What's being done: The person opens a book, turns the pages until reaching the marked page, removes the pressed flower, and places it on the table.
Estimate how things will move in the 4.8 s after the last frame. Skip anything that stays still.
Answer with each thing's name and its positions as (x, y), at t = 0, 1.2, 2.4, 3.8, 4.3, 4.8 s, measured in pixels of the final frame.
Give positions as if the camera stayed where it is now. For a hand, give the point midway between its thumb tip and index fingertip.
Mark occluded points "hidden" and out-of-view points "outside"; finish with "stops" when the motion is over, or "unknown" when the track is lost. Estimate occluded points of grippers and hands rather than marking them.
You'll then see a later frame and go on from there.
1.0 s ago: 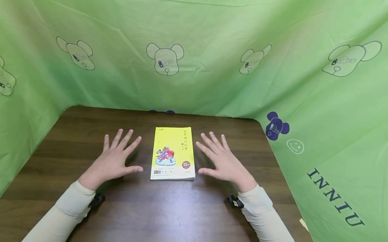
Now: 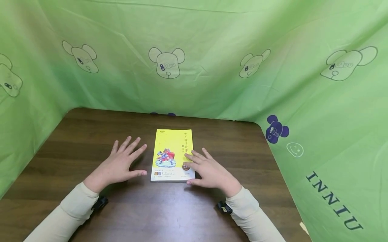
yellow paperback book: (173, 155) (173, 155) (171, 154) (162, 155) stops
left hand: (156, 159) (183, 173) (172, 158) (159, 168) (167, 171) (167, 170)
right hand: (196, 173) (196, 171) (197, 172) (196, 175) (200, 173) (197, 164)

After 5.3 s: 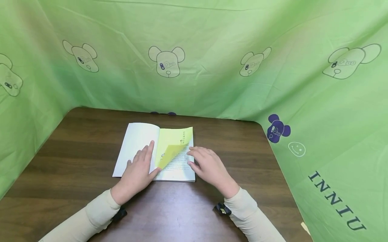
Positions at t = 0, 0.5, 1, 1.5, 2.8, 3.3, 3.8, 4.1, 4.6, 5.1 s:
left hand: (167, 156) (163, 155) (165, 157) (163, 162) (166, 169) (169, 171) (168, 163) (164, 154) (164, 155) (165, 158)
right hand: (198, 158) (195, 173) (195, 175) (195, 175) (200, 170) (197, 163) (198, 156) (197, 160) (194, 170) (195, 174)

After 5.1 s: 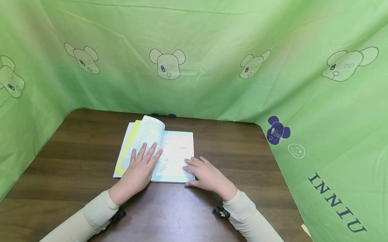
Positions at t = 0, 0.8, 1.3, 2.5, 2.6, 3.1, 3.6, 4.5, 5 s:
left hand: (166, 160) (164, 166) (166, 169) (170, 172) (169, 172) (166, 156) (166, 157) (166, 171) (171, 175)
right hand: (195, 176) (195, 176) (196, 177) (198, 164) (198, 164) (200, 156) (193, 174) (198, 177) (200, 168)

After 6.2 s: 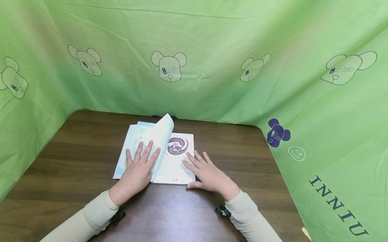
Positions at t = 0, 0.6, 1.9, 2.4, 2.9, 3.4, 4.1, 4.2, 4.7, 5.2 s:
left hand: (165, 161) (166, 170) (170, 173) (170, 166) (166, 158) (168, 162) (168, 173) (169, 174) stops
right hand: (195, 173) (195, 177) (199, 170) (198, 164) (195, 169) (195, 174) (195, 175) (194, 176) (195, 178) (198, 180)

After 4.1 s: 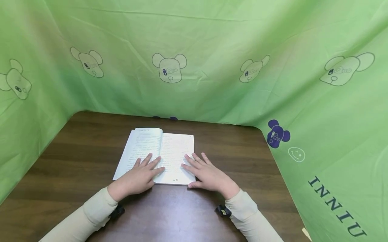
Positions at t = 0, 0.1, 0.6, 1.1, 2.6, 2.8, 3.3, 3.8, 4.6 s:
left hand: (169, 174) (169, 174) (172, 177) (171, 176) (172, 176) (172, 170) (169, 163) (165, 170) (166, 171)
right hand: (195, 176) (195, 177) (195, 179) (198, 180) (203, 179) (201, 170) (200, 173) unknown

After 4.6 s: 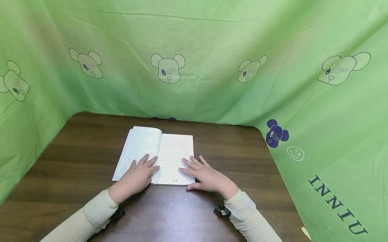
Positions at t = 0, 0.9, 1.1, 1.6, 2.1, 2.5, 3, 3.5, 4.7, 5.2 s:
left hand: (165, 170) (170, 177) (170, 175) (167, 159) (166, 160) (169, 170) (169, 171) (169, 172) (171, 165) (167, 159)
right hand: (194, 179) (198, 174) (197, 171) (196, 167) (196, 168) (195, 172) (194, 177) (196, 178) (199, 166) (198, 163)

